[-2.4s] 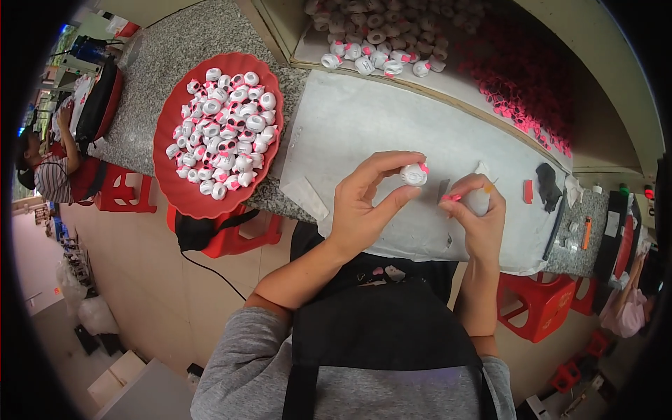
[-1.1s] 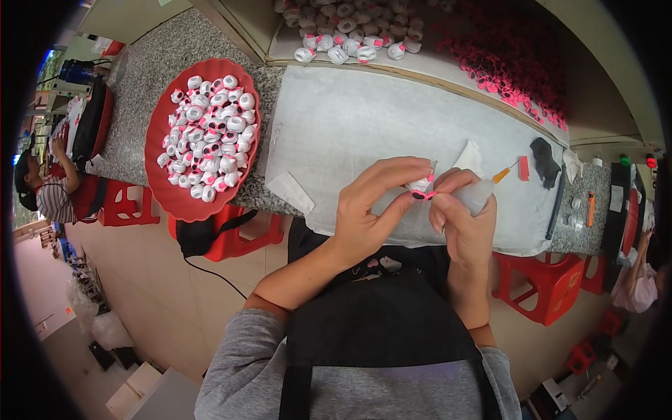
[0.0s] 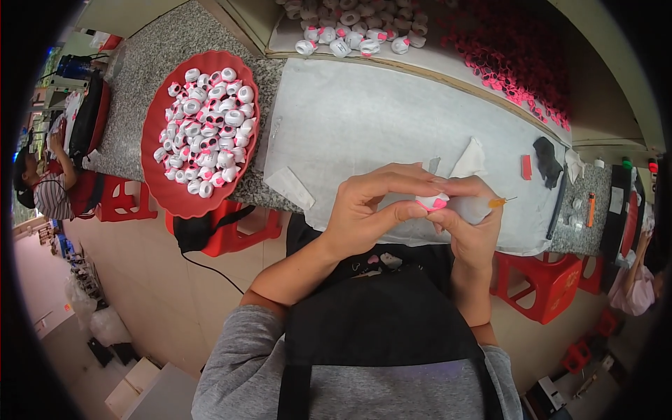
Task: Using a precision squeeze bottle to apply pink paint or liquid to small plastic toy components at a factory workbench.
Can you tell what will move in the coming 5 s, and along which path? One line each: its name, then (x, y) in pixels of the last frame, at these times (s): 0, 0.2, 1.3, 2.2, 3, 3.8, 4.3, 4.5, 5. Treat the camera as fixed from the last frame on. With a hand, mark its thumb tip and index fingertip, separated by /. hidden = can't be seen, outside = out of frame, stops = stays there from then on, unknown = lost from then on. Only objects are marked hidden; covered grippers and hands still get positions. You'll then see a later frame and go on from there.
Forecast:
squeeze bottle with needle tip: (474, 208) (474, 209) (441, 193) (503, 197) (489, 259) (486, 264) (484, 265) stops
white toy head with pink bow: (433, 201) (432, 202) (396, 193) hidden hidden hidden hidden hidden hidden
white toy head with pink bow: hidden hidden hidden (431, 61) (416, 176) (418, 178) (421, 180) stops
left hand: (421, 213)/(431, 191) (421, 214)/(430, 194) (390, 212)/(394, 195) (428, 68)/(435, 55) (411, 197)/(411, 154) (412, 201)/(416, 157) (415, 201)/(416, 156) (418, 201)/(418, 157) (421, 208)/(427, 171)
right hand: (431, 214)/(440, 189) (430, 213)/(440, 187) (401, 208)/(402, 174) (499, 213)/(506, 182) (468, 281)/(513, 259) (459, 279)/(510, 264) (455, 278)/(510, 265) stops

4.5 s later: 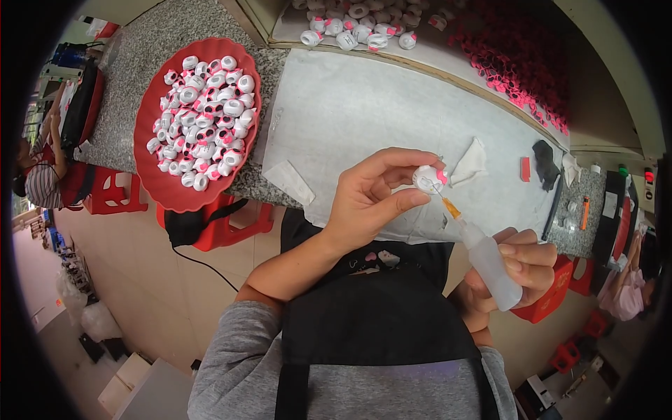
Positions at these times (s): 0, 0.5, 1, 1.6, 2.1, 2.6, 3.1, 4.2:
squeeze bottle with needle tip: (489, 265) (486, 263) (493, 256) (466, 44) (492, 107) (483, 157) (493, 195) (478, 207)
white toy head with pink bow: (429, 178) (430, 182) (427, 179) (358, 137) (407, 132) (435, 170) (438, 177) (440, 200)
pink toy sunglasses: hidden hidden hidden hidden (446, 107) (437, 145) (442, 192) (439, 208)
left hand: (424, 200)/(426, 155) (426, 206)/(435, 169) (422, 201)/(433, 170) (364, 161)/(354, 119) (407, 154)/(408, 115) (428, 189)/(434, 154) (427, 195)/(439, 166) (430, 213)/(437, 191)
right hand: (461, 278)/(514, 266) (457, 278)/(511, 264) (460, 270)/(512, 254) (460, 47)/(466, 36) (463, 103)/(459, 103) (453, 153)/(454, 150) (457, 198)/(462, 190) (437, 210)/(448, 184)

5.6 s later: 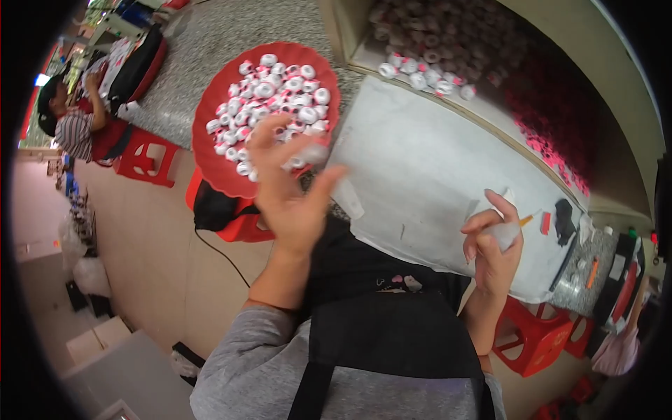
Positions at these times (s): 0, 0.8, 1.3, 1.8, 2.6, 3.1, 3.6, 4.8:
squeeze bottle with needle tip: (504, 233) (528, 244) (539, 285) (519, 291) (516, 294) (514, 293) (512, 294) (541, 129)
white toy head with pink bow: (312, 155) (239, 178) stops
white toy head with pink bow: (467, 91) (489, 145) (477, 216) (476, 217) (475, 218) (476, 220) (473, 219) (431, 166)
left hand: (345, 166)/(314, 137) (483, 157)/(494, 140) (467, 230)/(480, 211) unknown
right hand: (481, 230)/(489, 194) (530, 253)/(534, 227) (539, 299)/(558, 277) (488, 303)/(535, 291) (483, 301)/(534, 297) (480, 301)/(531, 296) (488, 299)/(529, 293) (525, 125)/(530, 118)

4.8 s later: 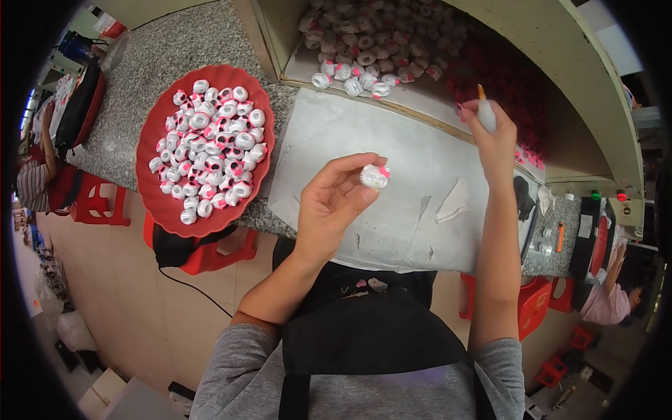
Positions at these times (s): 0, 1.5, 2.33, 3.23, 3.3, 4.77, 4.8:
squeeze bottle with needle tip: (486, 114) (462, 238) (459, 240) (465, 230) (473, 234) (474, 287) (474, 287)
white toy head with pink bow: (375, 175) (431, 233) (428, 234) hidden hidden hidden hidden
pink toy sunglasses: (461, 107) (430, 240) (424, 240) hidden hidden hidden hidden
left hand: (374, 194)/(371, 156) (420, 241)/(430, 221) (417, 244)/(428, 222) (425, 84)/(441, 69) (428, 76)/(441, 64) (413, 230)/(418, 196) (414, 230)/(419, 196)
right hand: (469, 113)/(473, 105) (426, 244)/(436, 223) (428, 244)/(437, 223) (442, 233)/(445, 203) (451, 236)/(456, 207) (440, 298)/(490, 287) (439, 298)/(490, 287)

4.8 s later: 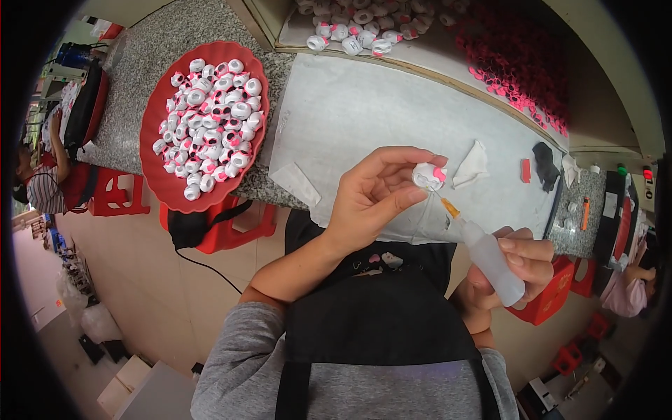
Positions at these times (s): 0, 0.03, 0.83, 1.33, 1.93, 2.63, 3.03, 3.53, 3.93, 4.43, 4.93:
squeeze bottle with needle tip: (491, 262) (491, 263) (495, 263) (490, 264) (491, 262) (514, 228) (490, 75) (483, 97) (494, 108) (482, 187) (479, 195)
white toy head with pink bow: (428, 176) (429, 177) (428, 178) (432, 179) (433, 183) (404, 156) (381, 145) (372, 138) (382, 141) (422, 169) (429, 180)
pink toy sunglasses: hidden hidden hidden hidden hidden hidden hidden (469, 75) (475, 95) (433, 188) (430, 189)
left hand: (421, 194)/(425, 155) (422, 195)/(426, 156) (422, 196)/(425, 158) (426, 200)/(429, 159) (428, 205)/(435, 169) (401, 180)/(405, 137) (381, 163)/(374, 120) (374, 155)/(367, 115) (382, 158)/(375, 117) (412, 184)/(418, 152) (423, 199)/(428, 165)
right hand: (451, 275)/(510, 264) (451, 274)/(509, 264) (466, 275)/(514, 261) (451, 276)/(510, 266) (454, 271)/(513, 263) (493, 238)/(533, 222) (483, 80)/(492, 71) (474, 99)/(477, 82) (479, 104)/(480, 95) (447, 190)/(452, 184) (441, 192)/(456, 180)

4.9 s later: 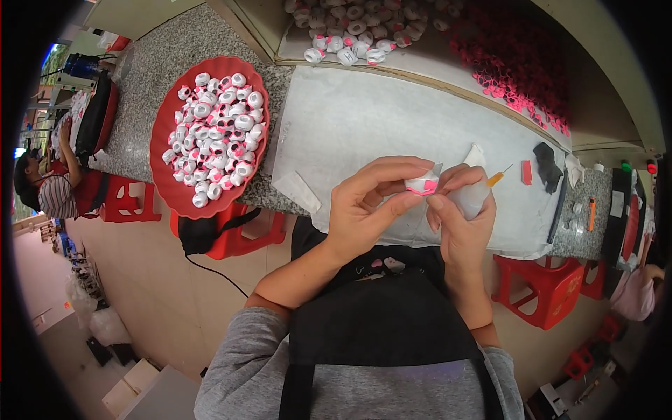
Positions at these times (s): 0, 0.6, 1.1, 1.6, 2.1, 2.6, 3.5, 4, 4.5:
squeeze bottle with needle tip: (472, 197) (469, 209) (466, 205) (502, 186) (462, 181) (497, 200) (485, 187) (481, 195) (478, 197)
white toy head with pink bow: (422, 184) (430, 202) (429, 194) (410, 168) (414, 173) (418, 178) (221, 129) (295, 132) (314, 149)
pink toy sunglasses: (423, 193) (431, 210) (429, 204) (413, 178) (416, 183) (420, 189) hidden hidden (304, 148)
crumpled white tissue: (475, 157) (475, 157) (475, 157) (475, 157) (411, 184) (453, 169) stops
left hand: (417, 203)/(420, 170) (420, 214)/(430, 189) (415, 207)/(426, 180) (399, 180)/(406, 153) (412, 192)/(410, 164) (408, 187)/(415, 159) (213, 141)/(210, 108) (280, 140)/(292, 111) (298, 158)/(312, 130)
right hand: (434, 195)/(450, 183) (428, 216)/(439, 191) (428, 211)/(434, 181) (478, 177)/(485, 154) (432, 184)/(443, 171) (463, 200)/(472, 170) (461, 186)/(460, 163) (459, 193)/(459, 174) (456, 194)/(456, 177)

